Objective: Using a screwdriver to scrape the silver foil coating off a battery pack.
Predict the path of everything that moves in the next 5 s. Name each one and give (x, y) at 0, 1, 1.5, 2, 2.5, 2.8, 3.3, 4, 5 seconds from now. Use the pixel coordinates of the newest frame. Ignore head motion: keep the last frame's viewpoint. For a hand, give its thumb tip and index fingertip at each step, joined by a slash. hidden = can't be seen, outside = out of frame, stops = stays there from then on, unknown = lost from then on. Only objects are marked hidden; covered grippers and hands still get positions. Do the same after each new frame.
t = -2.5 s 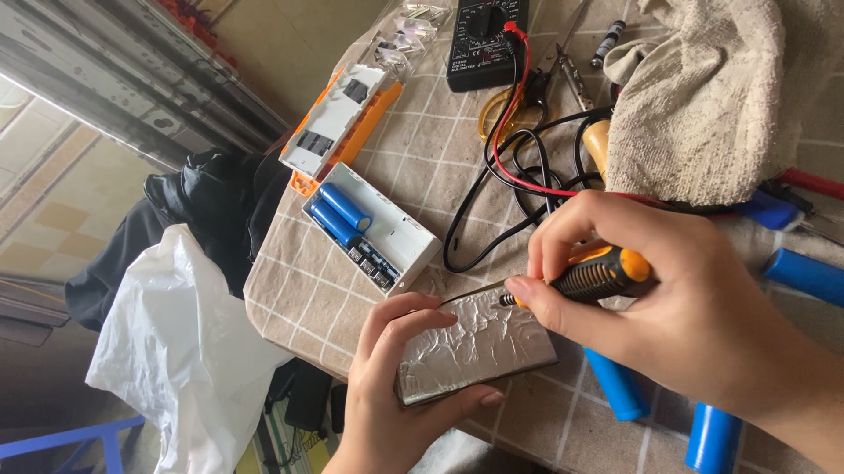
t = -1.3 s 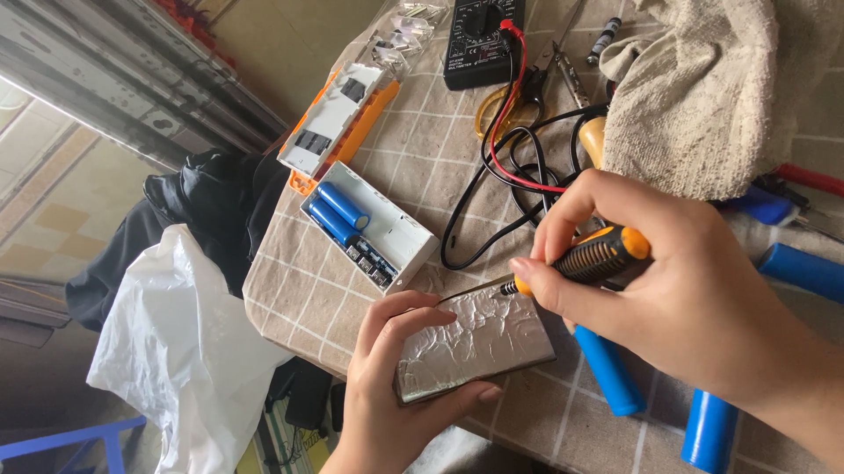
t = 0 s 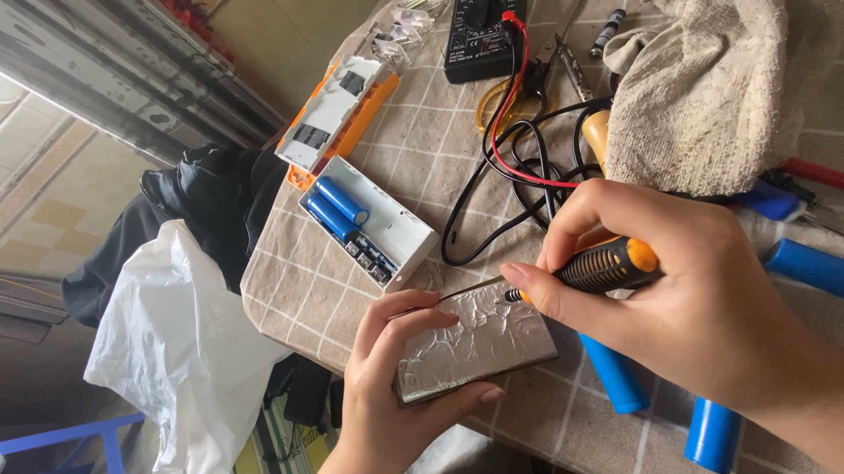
orange and black screwdriver: (593, 270) (589, 239) (597, 210) (588, 267) (583, 267) (573, 273) stops
left hand: (496, 389)/(451, 320) (495, 386)/(458, 325) (496, 392)/(466, 333) (495, 399)/(469, 335) (501, 396)/(476, 338) (504, 391)/(480, 337) (504, 389)/(479, 336) (454, 363)/(479, 351) (452, 369)/(488, 360)
right hand: (514, 280)/(555, 274) (523, 260)/(561, 238) (528, 256)/(561, 188) (523, 286)/(580, 277) (521, 285)/(579, 267) (513, 294)/(566, 271) stops

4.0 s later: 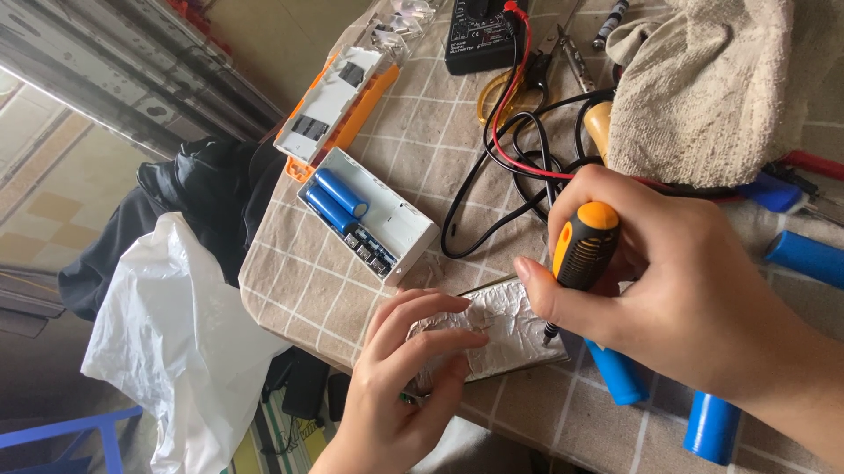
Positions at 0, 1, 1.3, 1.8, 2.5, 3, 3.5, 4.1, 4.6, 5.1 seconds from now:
orange and black screwdriver: (579, 259) (578, 259) (579, 261) (587, 246) (588, 239) (587, 239) (596, 230) (605, 222) (602, 225) (586, 243)
left hand: (455, 354)/(481, 342) (453, 360)/(489, 351) (445, 354)/(485, 348) (488, 372)/(502, 332) (501, 376)/(513, 329) stops
right hand: (518, 280)/(573, 259) (516, 280)/(570, 257) (520, 283)/(567, 258) (519, 266)/(571, 238) (517, 256)/(570, 233) (516, 260)/(573, 236) (522, 243)/(585, 231) (528, 236)/(595, 224) (526, 243)/(593, 227) (510, 264)/(581, 241)

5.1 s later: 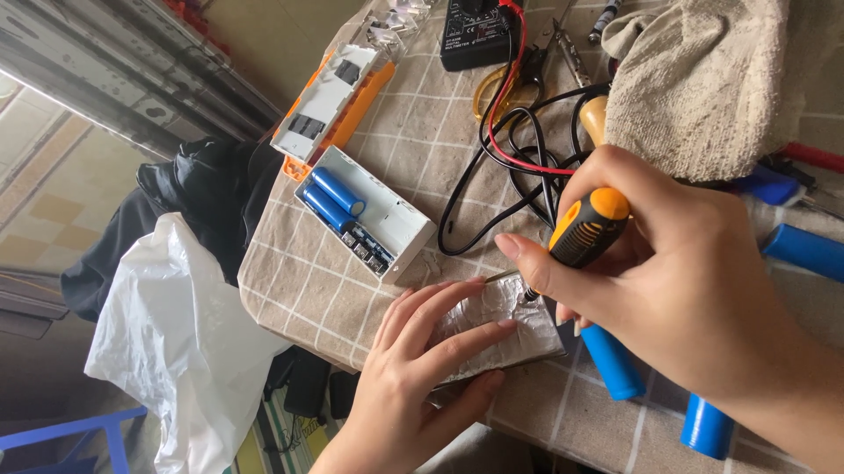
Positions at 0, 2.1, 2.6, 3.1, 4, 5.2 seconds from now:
orange and black screwdriver: (580, 237) (594, 224) (587, 228) stops
right hand: (505, 259)/(576, 236) (521, 249)/(579, 228) (513, 253)/(571, 229) (513, 262)/(570, 227) (515, 249)/(554, 215) (532, 252)/(562, 222)

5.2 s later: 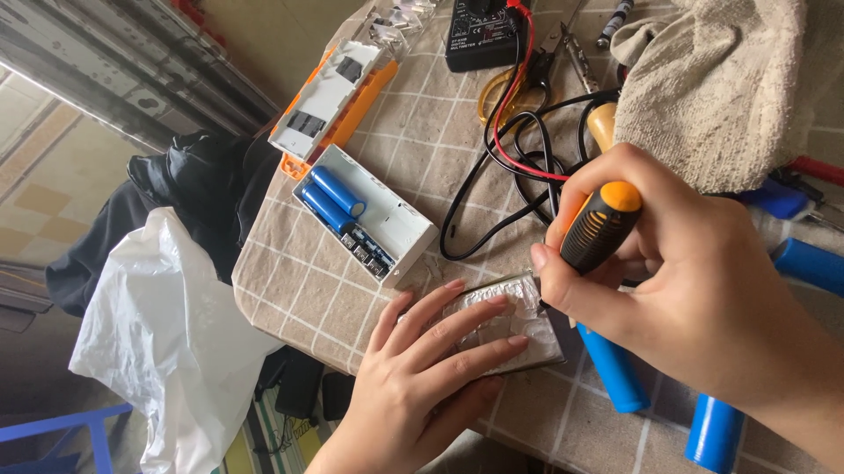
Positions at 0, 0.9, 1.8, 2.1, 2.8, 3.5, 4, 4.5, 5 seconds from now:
right hand: (540, 260)/(571, 230) (533, 258)/(567, 225) (532, 262)/(565, 220) (540, 252)/(574, 215) (534, 255)/(568, 212) (531, 259)/(566, 222) (539, 252)/(574, 213) (535, 254)/(571, 220) (534, 257)/(569, 226)

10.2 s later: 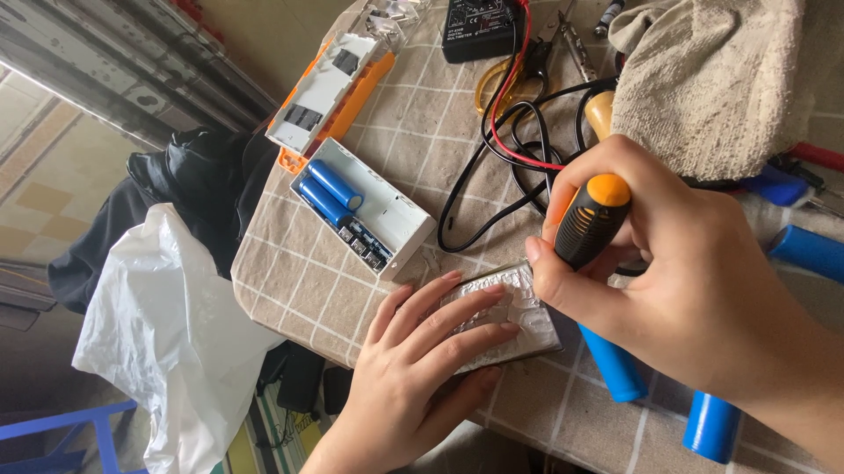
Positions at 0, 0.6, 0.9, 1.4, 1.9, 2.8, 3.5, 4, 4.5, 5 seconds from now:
orange and black screwdriver: (585, 229) (585, 229) (592, 225) (589, 241) (592, 256) (572, 260) (576, 250) (576, 256) (577, 260) (568, 277)
left hand: (494, 371)/(512, 330) (494, 371)/(512, 327) (495, 371)/(512, 327) (495, 375)/(512, 327) (493, 378)/(482, 305) stops
right hand: (535, 254)/(562, 221) (533, 256)/(564, 222) (540, 251)/(571, 220) (531, 274)/(555, 241) (532, 285)/(548, 264) (520, 297)/(539, 268) (523, 284)/(546, 255) (524, 289)/(543, 262) (526, 300)/(541, 271) (517, 316)/(530, 293)

